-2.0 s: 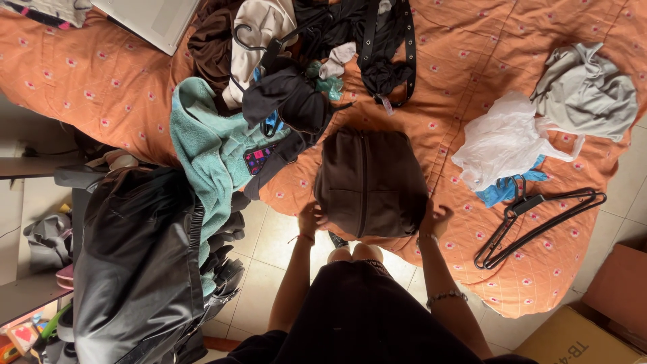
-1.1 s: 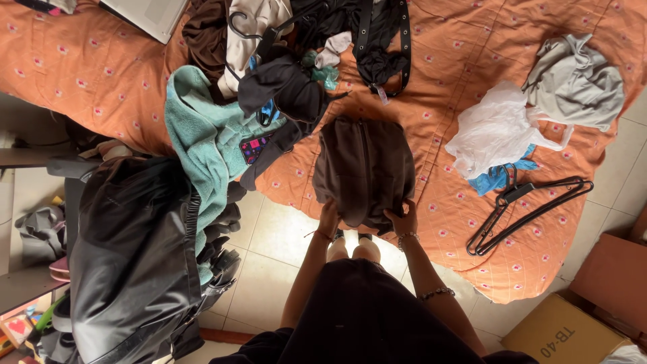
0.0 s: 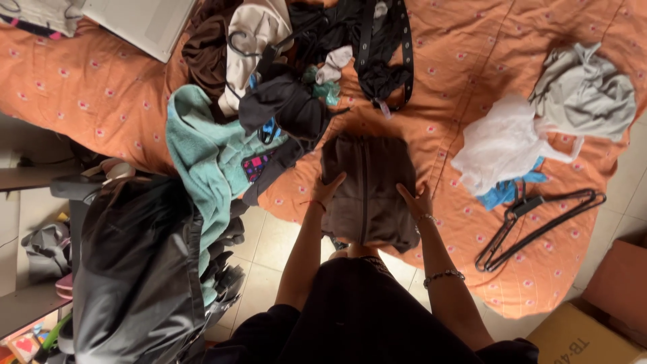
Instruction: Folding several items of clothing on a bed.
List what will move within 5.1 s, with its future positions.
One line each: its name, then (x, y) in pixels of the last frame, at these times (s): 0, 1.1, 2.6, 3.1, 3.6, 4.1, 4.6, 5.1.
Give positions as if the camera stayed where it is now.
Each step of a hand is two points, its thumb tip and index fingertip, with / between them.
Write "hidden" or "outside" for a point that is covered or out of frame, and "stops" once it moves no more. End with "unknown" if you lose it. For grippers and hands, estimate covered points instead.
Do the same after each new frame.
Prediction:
brown zip-up jacket: (369, 190) (360, 171) stops
black padded bra: (297, 107) (297, 107) (297, 107) (293, 100) (300, 98) (330, 115) (358, 130) (380, 154)
left hand: (344, 174)/(315, 165) (329, 162)/(312, 151) (295, 123)/(289, 112) (287, 120)/(287, 109) (293, 73)/(299, 74) (330, 121)/(330, 109) (342, 150)/(352, 141) (350, 165)/(365, 165)
right hand: (398, 185)/(426, 180) (398, 166)/(425, 152) (310, 138)/(310, 133) (307, 91)/(317, 74) (319, 109)/(321, 82) (349, 140)/(333, 114) (383, 145)/(386, 137) (401, 176)/(412, 155)

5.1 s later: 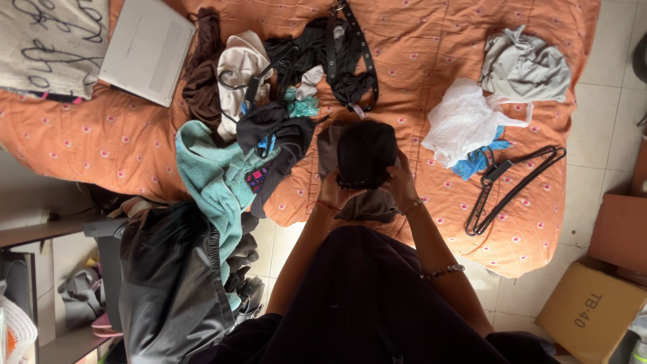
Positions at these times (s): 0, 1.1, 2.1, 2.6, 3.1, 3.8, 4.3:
black padded bra: (366, 154) (420, 200) (416, 195) stops
dark gray top: (280, 144) (280, 144) (280, 144) (276, 154) (290, 155) (296, 147) (306, 108)
left hand: (343, 169)/(357, 167) (400, 213)/(407, 193) (296, 166)/(291, 154) (293, 156)/(292, 151) (269, 163)/(262, 158) (255, 163)/(256, 165) (222, 121)/(224, 124)
right hand: (389, 169)/(395, 149) (424, 222)/(442, 205) (326, 178)/(326, 183) (299, 163)/(301, 164) (300, 136)/(288, 137) (309, 114)/(293, 115) (333, 114)/(319, 101)

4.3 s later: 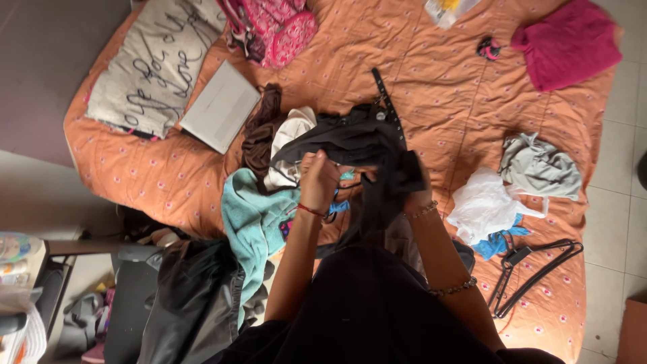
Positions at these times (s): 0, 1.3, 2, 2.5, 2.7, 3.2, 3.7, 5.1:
dark gray top: (369, 162) (420, 274) outside outside outside (438, 336) outside (444, 289)
left hand: (323, 154)/(323, 156) (402, 255)/(408, 244) outside/(410, 361) outside/(407, 354) (386, 350)/(387, 341) (372, 319)/(367, 307) (391, 340)/(397, 322) (410, 256)/(413, 244)
right hand: (396, 167)/(383, 157) (453, 286)/(448, 251) (437, 363)/(426, 348) (470, 359)/(483, 350) (495, 345)/(509, 338) (507, 314)/(501, 296) (504, 342)/(519, 332) (476, 265)/(483, 249)

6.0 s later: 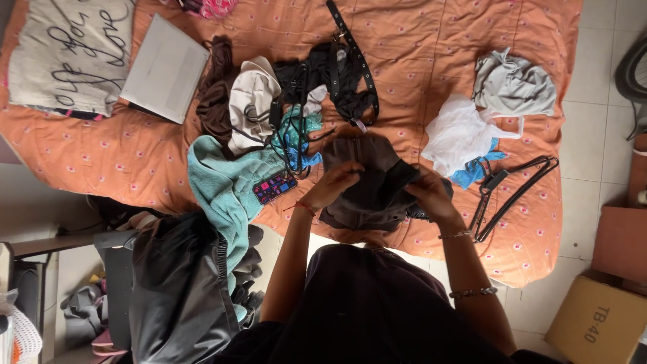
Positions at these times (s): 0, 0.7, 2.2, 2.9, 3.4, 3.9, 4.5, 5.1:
dark gray top: (376, 194) (371, 200) (372, 193) (370, 189) (369, 192) (365, 171) stops
left hand: (357, 178)/(363, 173) (351, 195)/(339, 198) (356, 186)/(353, 182) (355, 189)/(348, 191) (353, 197)/(344, 194) (366, 196)/(363, 174) (347, 164)/(356, 154) (354, 129)/(345, 109)
right hand: (404, 186)/(402, 172) (389, 207)/(397, 209) (391, 186)/(387, 191) (387, 195)/(391, 195) (392, 203)/(393, 203) (375, 202)/(373, 178) (376, 150)/(378, 152) (360, 104)/(358, 103)

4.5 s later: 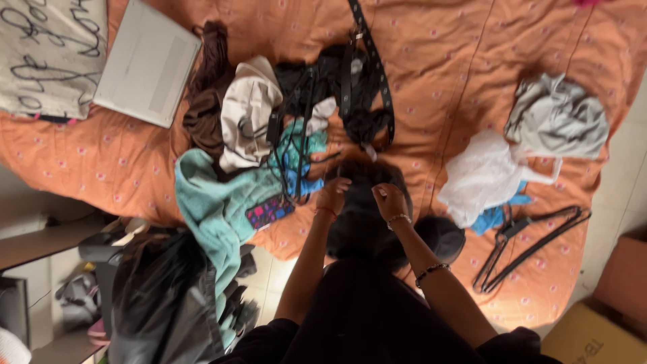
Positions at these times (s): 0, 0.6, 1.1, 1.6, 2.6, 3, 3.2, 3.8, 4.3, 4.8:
black garment with white trim: (356, 93) (355, 107) (344, 99) (358, 128) (378, 109) (415, 212) (437, 235) (440, 203) (395, 220) (382, 282)
left hand: (340, 194)/(352, 182) (352, 155)/(344, 129) (334, 136)/(330, 125) (331, 101)/(344, 99) (322, 98)/(367, 78) (403, 211)/(398, 153) (353, 176)/(322, 162) (360, 190)/(367, 186) (373, 277)/(385, 200) (389, 293)/(387, 239)
right hand: (374, 188)/(376, 188) (363, 121)/(360, 118) (367, 113)/(366, 95) (379, 117)/(376, 109) (409, 191)/(472, 115) (544, 185)/(539, 202) outside/(615, 282) (556, 268)/(522, 239) (414, 248)/(426, 215) (422, 264)/(422, 260)

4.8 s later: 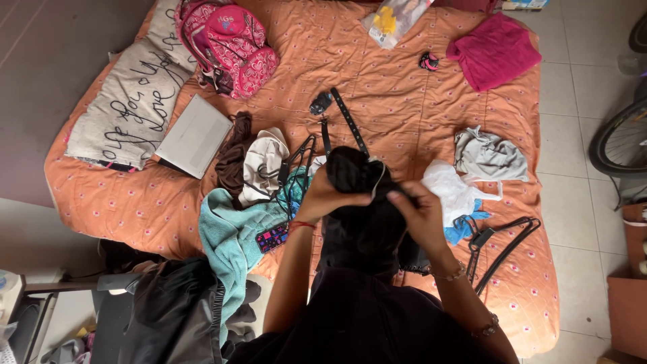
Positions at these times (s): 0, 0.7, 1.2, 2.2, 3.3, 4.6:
black garment with white trim: (362, 197) (377, 207) (355, 183) (365, 187) (363, 185) (365, 199)
left hand: (366, 198)/(359, 162) (310, 194)/(324, 180) (324, 182)/(336, 161) (322, 159)/(330, 162) (335, 161)/(336, 158) (359, 186)/(365, 171)
right hand: (392, 195)/(392, 194) (446, 201)/(435, 186) (371, 212)/(381, 176) (413, 163)/(415, 137) (408, 161)/(408, 164) (399, 169)/(401, 164)

